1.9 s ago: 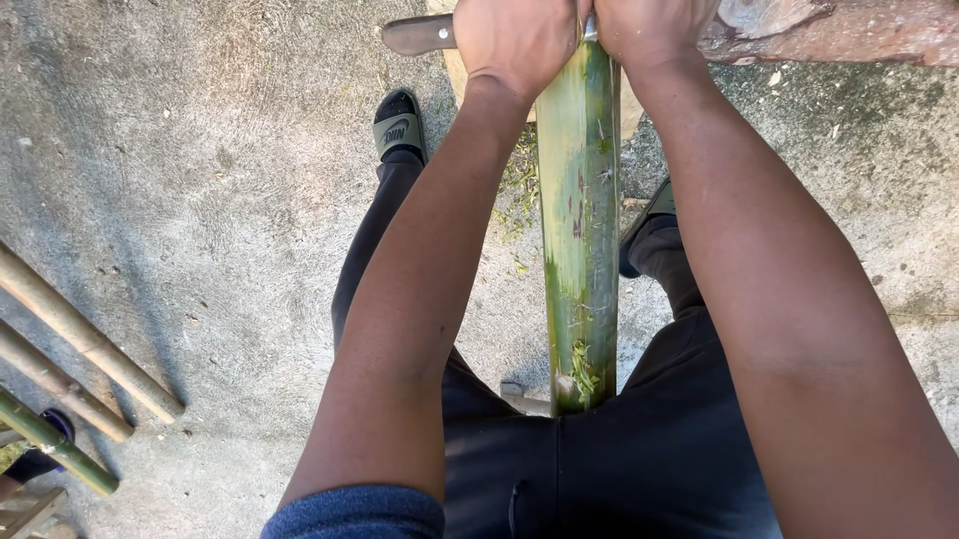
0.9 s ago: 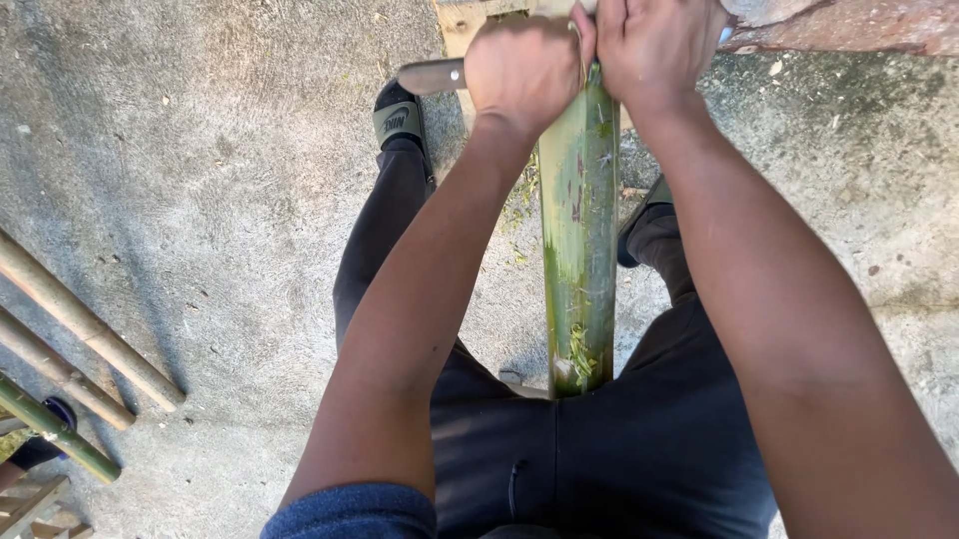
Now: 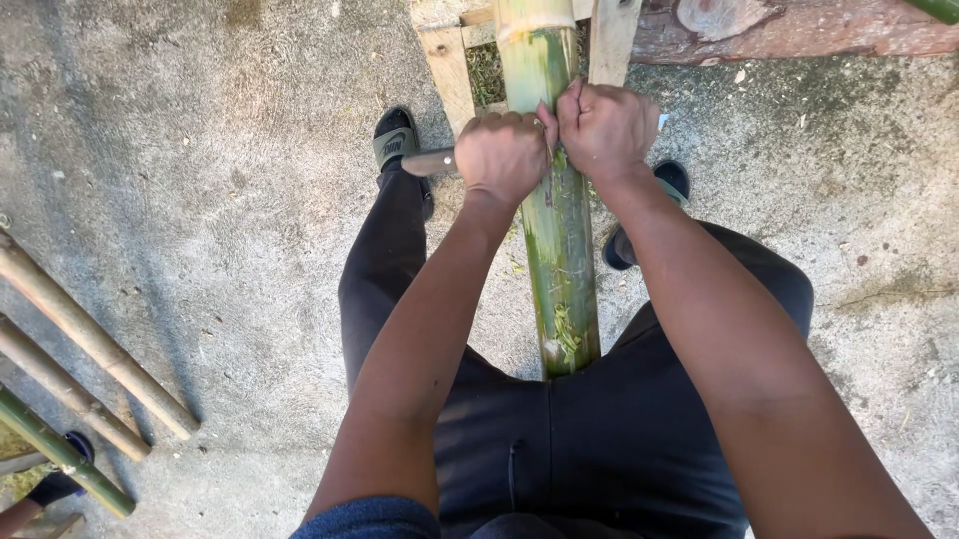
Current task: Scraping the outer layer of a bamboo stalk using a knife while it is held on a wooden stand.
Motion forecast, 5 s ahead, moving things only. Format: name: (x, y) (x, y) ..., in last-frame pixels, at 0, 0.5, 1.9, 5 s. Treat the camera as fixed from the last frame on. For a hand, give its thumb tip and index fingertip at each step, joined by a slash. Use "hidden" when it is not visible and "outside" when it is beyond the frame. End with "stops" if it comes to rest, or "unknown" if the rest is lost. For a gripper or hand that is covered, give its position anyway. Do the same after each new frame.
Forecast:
long knife with wooden handle: (539, 144) (553, 246) (543, 40) (568, 33)
left hand: (542, 108)/(526, 150) (553, 218)/(532, 256) outside/(533, 36) unknown
right hand: (570, 82)/(578, 120) (579, 198)/(588, 231) outside/(595, 7) (585, 43)/(591, 26)

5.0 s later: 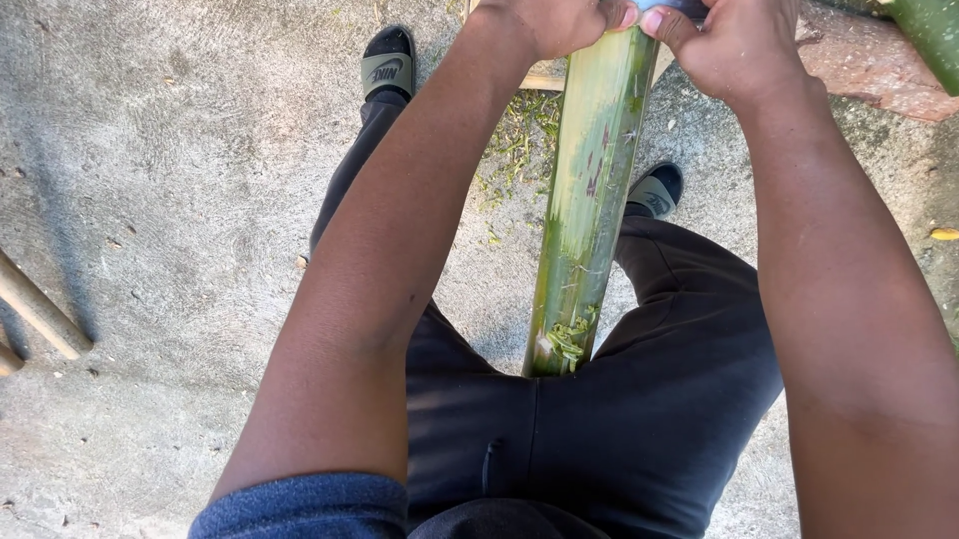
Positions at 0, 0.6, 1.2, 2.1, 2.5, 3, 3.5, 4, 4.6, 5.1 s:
long knife with wooden handle: (637, 4) (622, 19) (609, 51) (611, 62) (608, 70) (582, 172) (569, 239) (587, 50) (581, 178) (588, 144)
right hand: (654, 24)/(665, 4) (648, 43)/(664, 24) (645, 75)/(675, 65) (645, 84)/(675, 75) (642, 95)/(669, 86) (608, 186)/(642, 183) (591, 252)/(623, 244) (617, 83)/(655, 80) (604, 195)/(635, 190) (617, 168)/(646, 167)

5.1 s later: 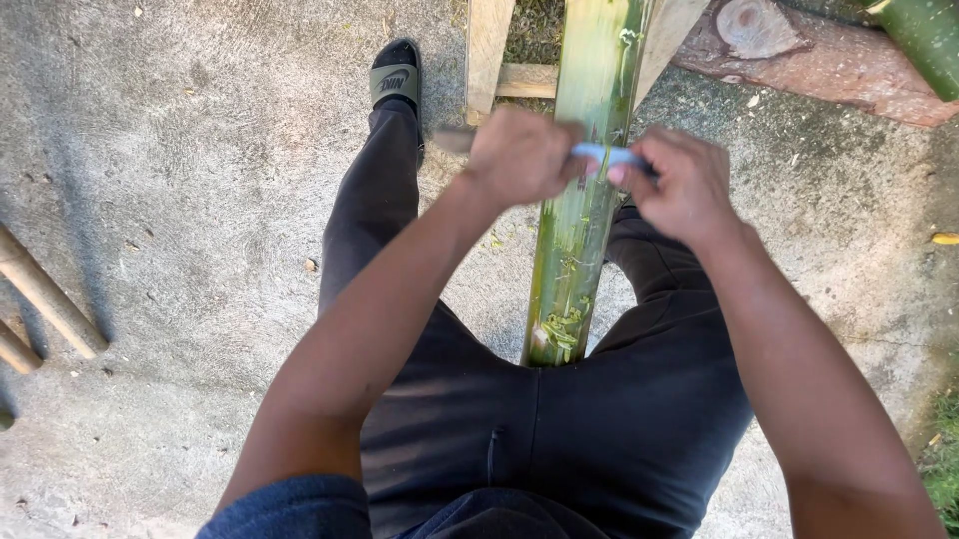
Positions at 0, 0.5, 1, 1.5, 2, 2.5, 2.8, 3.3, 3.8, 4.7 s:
long knife with wooden handle: (581, 151) (574, 141) (582, 115) (582, 149) (585, 162) (577, 221) (572, 212) (567, 213) (568, 222) (562, 211)
left hand: (592, 167)/(561, 156) (578, 156)/(549, 146) (590, 124)/(558, 113) (585, 162)/(560, 159) (586, 181)/(556, 175) (578, 220)/(549, 214) (575, 217)/(547, 209) (574, 222)/(546, 216) (570, 225)/(541, 219) (565, 231)/(544, 225)
right hand: (608, 173)/(636, 173) (597, 159)/(632, 158) (609, 130)/(638, 124) (605, 169)/(635, 167) (606, 183)/(633, 177) (599, 226)/(624, 219) (594, 215)/(625, 213) (590, 223)/(619, 221) (593, 225)/(616, 223) (586, 227)/(610, 225)

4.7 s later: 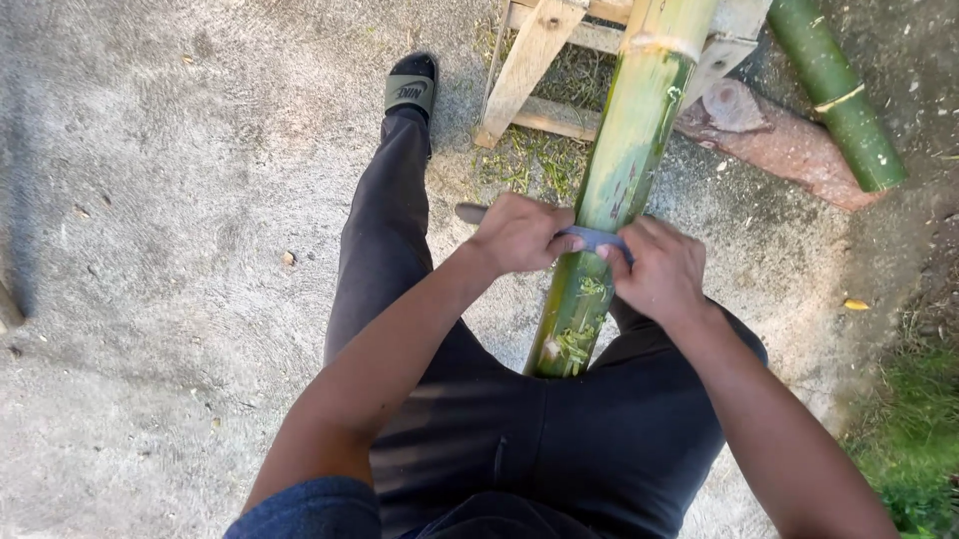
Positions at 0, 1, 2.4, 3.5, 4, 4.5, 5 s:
long knife with wooden handle: (578, 237) (674, 135) (704, 29) (655, 86) (665, 86) (659, 100) (666, 75)
long partly scraped bamboo stalk: (620, 168) (620, 168) (660, 98) (645, 108) stops
left hand: (578, 256)/(557, 248) (655, 187)/(645, 192) (652, 196)/(583, 124) stops
right hand: (600, 255)/(622, 255) (595, 251)/(622, 211) (700, 61)/(760, 78) (670, 109)/(715, 100) (682, 116)/(729, 111) (686, 109)/(723, 92) (697, 83)/(740, 89)

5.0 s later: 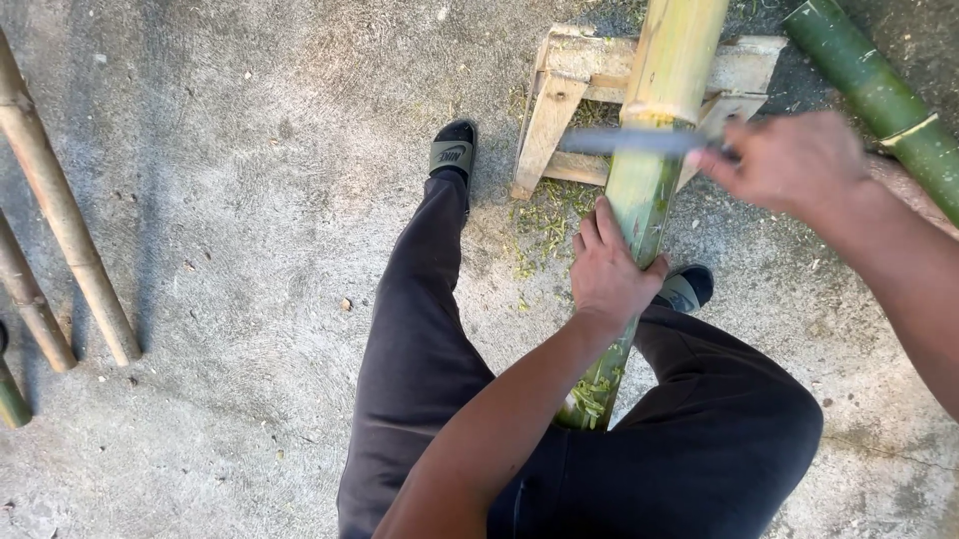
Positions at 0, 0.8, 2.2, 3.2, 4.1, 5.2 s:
long knife with wooden handle: (677, 144) (674, 161) (669, 165) (672, 147) (788, 219) (826, 149)
long partly scraped bamboo stalk: (641, 187) (640, 190) (639, 193) (643, 199) (638, 217) (651, 177)
left hand: (666, 262)/(593, 195) (665, 263)/(596, 197) (667, 265)/(596, 198) (661, 273)/(589, 204) (660, 315)/(578, 246) (656, 194)/(618, 190)
right hand: (707, 151)/(757, 153) (699, 162)/(745, 166) (687, 185)/(735, 176) (684, 171)/(715, 182) (746, 223)/(735, 246) (747, 198)/(742, 217)

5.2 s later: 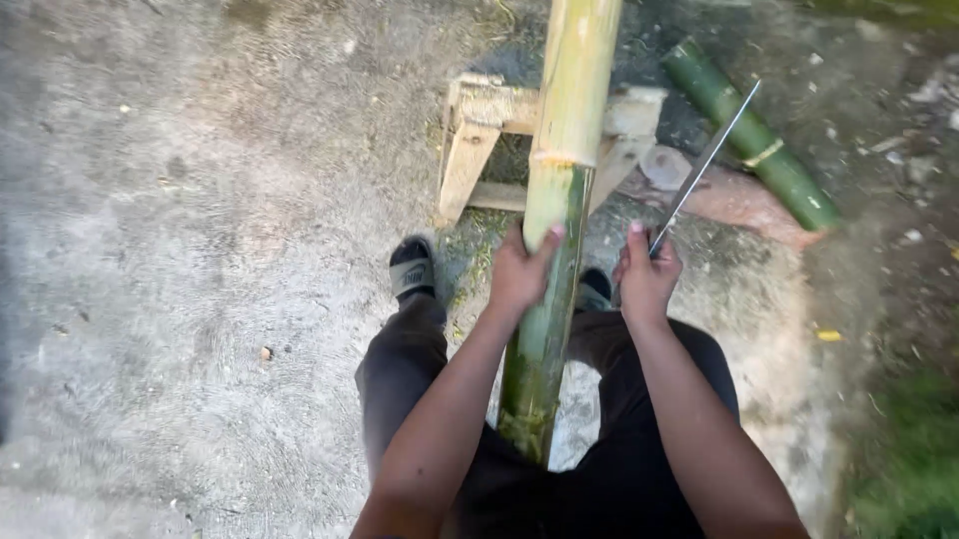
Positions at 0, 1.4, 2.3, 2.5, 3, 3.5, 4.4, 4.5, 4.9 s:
long knife with wooden handle: (689, 187) (681, 162) (637, 191) (622, 176) (627, 172) (618, 195) (577, 165) (569, 165) (578, 169)
long partly scraped bamboo stalk: (554, 217) (568, 252) stops
left hand: (559, 233)/(529, 228) (637, 293)/(628, 278) (611, 144)/(610, 114) (642, 120)/(620, 111) (631, 127)/(581, 151) (642, 155)/(586, 155) (565, 174)/(510, 176) (558, 165)/(507, 164) (603, 146)/(548, 170)
right hand: (635, 230)/(634, 246) (651, 197)/(630, 209) (644, 213)/(647, 222) (624, 190)/(641, 191) (633, 132)/(647, 173) (625, 212)/(642, 213) (636, 115)/(647, 157) (622, 120)/(633, 163) (625, 129)/(624, 155)

